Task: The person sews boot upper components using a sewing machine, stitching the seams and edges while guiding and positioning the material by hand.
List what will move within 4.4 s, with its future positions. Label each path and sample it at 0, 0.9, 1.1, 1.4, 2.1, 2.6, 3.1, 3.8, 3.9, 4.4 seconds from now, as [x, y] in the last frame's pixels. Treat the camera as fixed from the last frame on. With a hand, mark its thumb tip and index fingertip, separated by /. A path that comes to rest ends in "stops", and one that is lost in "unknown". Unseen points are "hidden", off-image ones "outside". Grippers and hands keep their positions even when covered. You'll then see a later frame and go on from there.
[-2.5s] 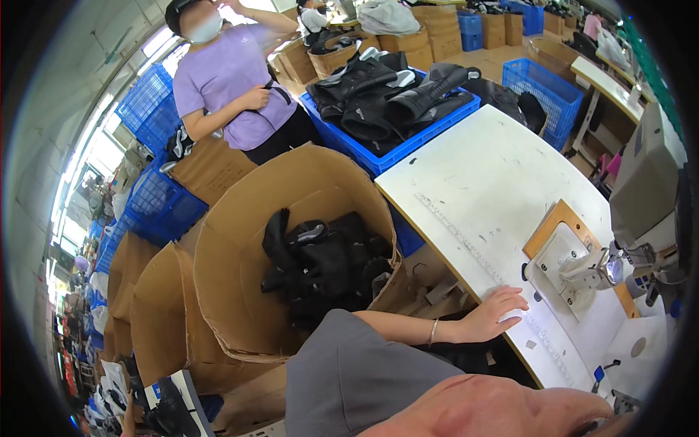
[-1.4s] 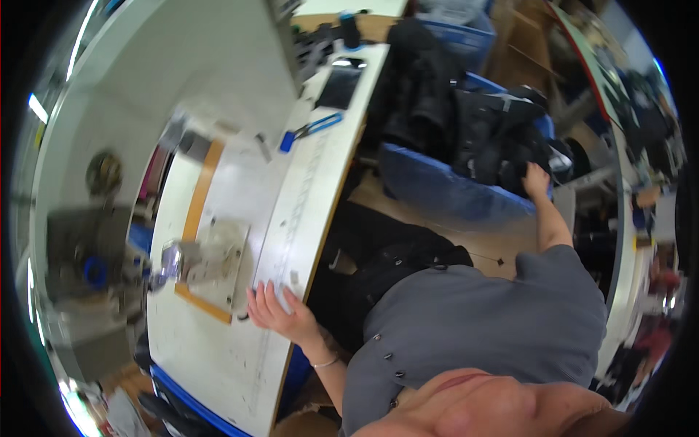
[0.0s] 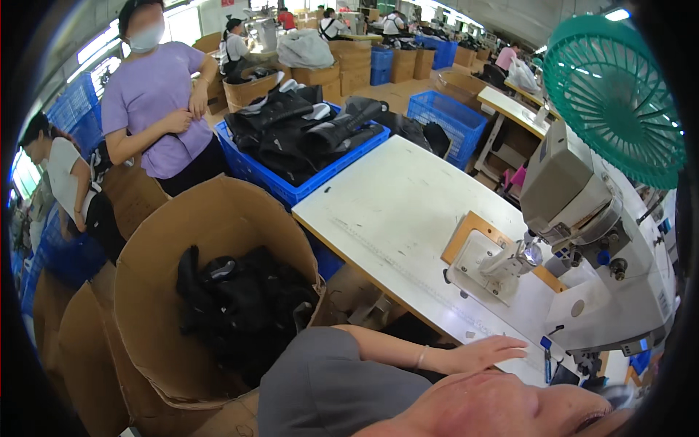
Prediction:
black boot upper: hidden [453, 321] [443, 331] [439, 325] [433, 324] [429, 325] [424, 343] [423, 337] [418, 336] [411, 342]
left hand: [500, 379]/[520, 350] [491, 334]/[491, 311] [484, 354]/[491, 333] [484, 348]/[488, 327] [468, 287]/[457, 289] [453, 296]/[443, 304] [454, 311]/[444, 306] [460, 316]/[450, 312] [459, 315]/[448, 310] [456, 310]/[446, 305]
right hand: outside [565, 371]/[577, 360] [526, 355]/[526, 343] [530, 340]/[516, 336] [490, 344]/[496, 330] [473, 310]/[480, 303] [414, 330]/[419, 314] [465, 340]/[472, 320] [468, 327]/[478, 308] [420, 337]/[426, 329]

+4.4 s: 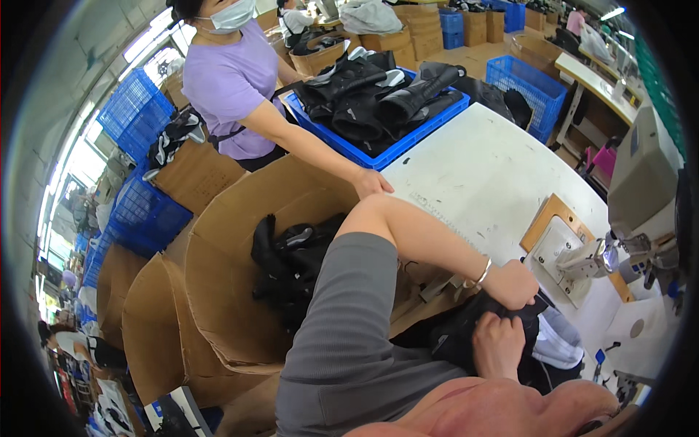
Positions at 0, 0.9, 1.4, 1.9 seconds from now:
black boot upper: [475, 333] [493, 341] [497, 339] [499, 336]
left hand: [526, 305]/[517, 297] [537, 313]/[528, 296] stops
right hand: [485, 331]/[492, 323] [525, 388]/[531, 351] [542, 346]/[556, 344] [554, 313]/[563, 325]

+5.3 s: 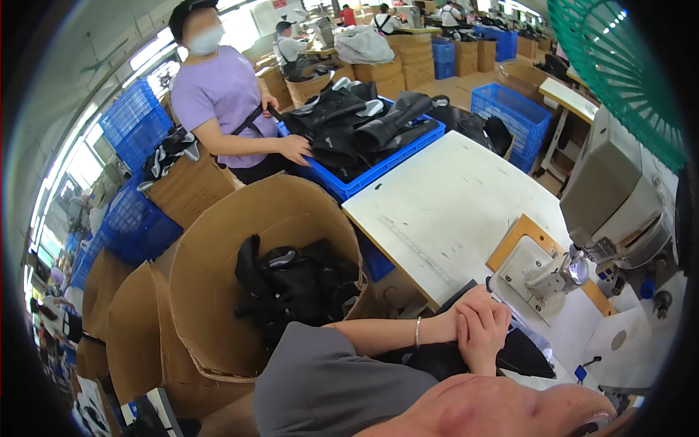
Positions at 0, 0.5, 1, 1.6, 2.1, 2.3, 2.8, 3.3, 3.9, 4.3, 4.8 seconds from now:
black boot upper: [464, 352] [460, 355] [459, 354] [482, 348] [473, 347] [466, 347] [459, 348] [476, 325] [476, 334] [477, 315] [467, 345]
right hand: [460, 316]/[463, 306] [462, 317]/[464, 309] [463, 318]/[464, 309] [521, 373]/[551, 333] [516, 350]/[527, 345] [513, 336]/[528, 335] [511, 335]/[524, 331] [515, 358]/[528, 347] [507, 344]/[529, 343] [514, 342]/[529, 343] [521, 340]/[535, 346]

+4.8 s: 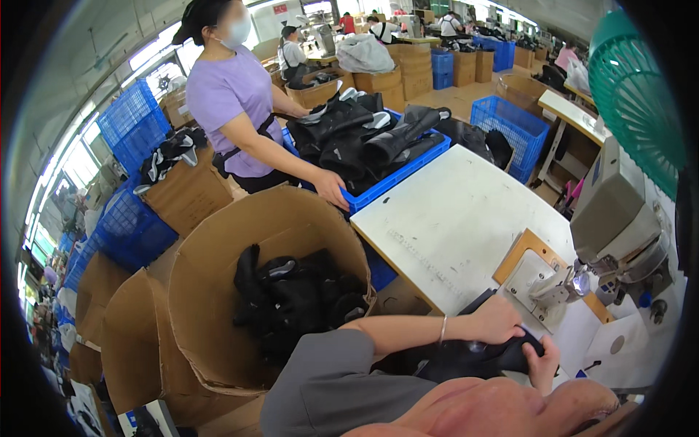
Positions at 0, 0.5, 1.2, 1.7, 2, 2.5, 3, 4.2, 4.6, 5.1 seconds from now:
black boot upper: [475, 355] [498, 337] [509, 316] [513, 317] [515, 318] [509, 306] [509, 297] [510, 291] [513, 290] [517, 290]
left hand: [519, 335]/[507, 329] [550, 300]/[541, 296] [568, 259]/[575, 253] [565, 269]/[568, 264] [564, 270]/[563, 266] [566, 259]/[571, 254] [564, 259]/[573, 246] [570, 238]/[575, 245] [577, 226]/[582, 245] unknown
right hand: [526, 348]/[539, 354] [569, 309]/[581, 317] [576, 290]/[586, 296] [575, 287]/[585, 294] [578, 284]/[587, 287] [577, 292]/[583, 284] [583, 296]/[588, 288] [552, 322]/[558, 292] [555, 311]/[558, 290] [556, 308]/[559, 291]

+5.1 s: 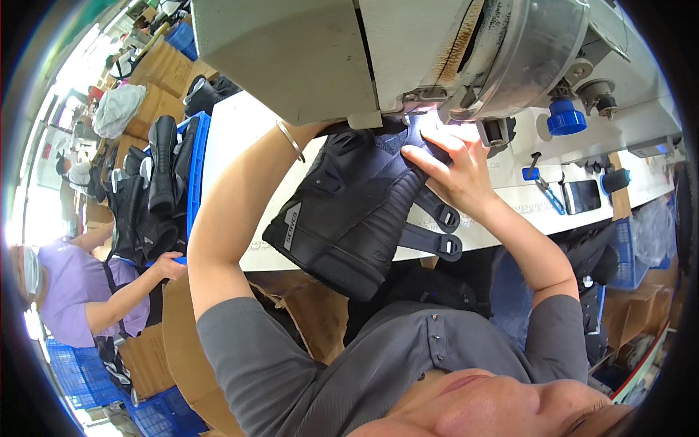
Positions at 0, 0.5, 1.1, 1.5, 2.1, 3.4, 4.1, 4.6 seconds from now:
black boot upper: [355, 202] [356, 206] [350, 198] [351, 198] [360, 202] [386, 203] [386, 205] [397, 204]
right hand: [423, 166]/[404, 155] [433, 167]/[407, 152] [424, 165]/[403, 149] [425, 164]/[404, 147] [436, 167]/[407, 144] [443, 152]/[414, 134] [446, 154]/[416, 138] [445, 144]/[422, 126]

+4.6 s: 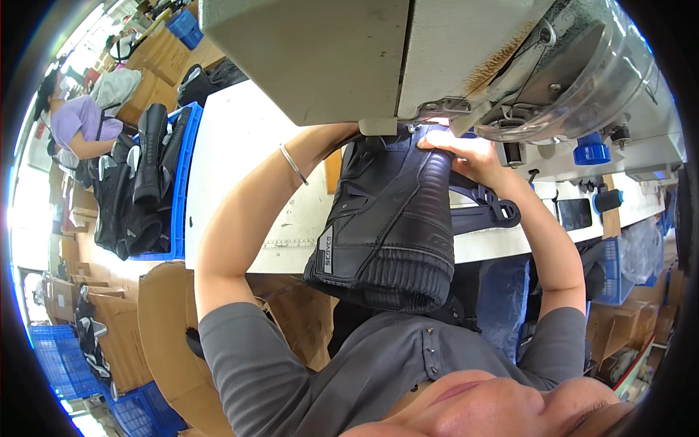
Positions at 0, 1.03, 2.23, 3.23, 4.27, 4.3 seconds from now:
black boot upper: [391, 213] [473, 181] [462, 168] [413, 157] [420, 156] [420, 155]
right hand: [445, 155]/[424, 135] [531, 257]/[528, 228] [524, 187]/[530, 164] [435, 169]/[448, 132] [451, 136]/[461, 127] [451, 137]/[461, 126]

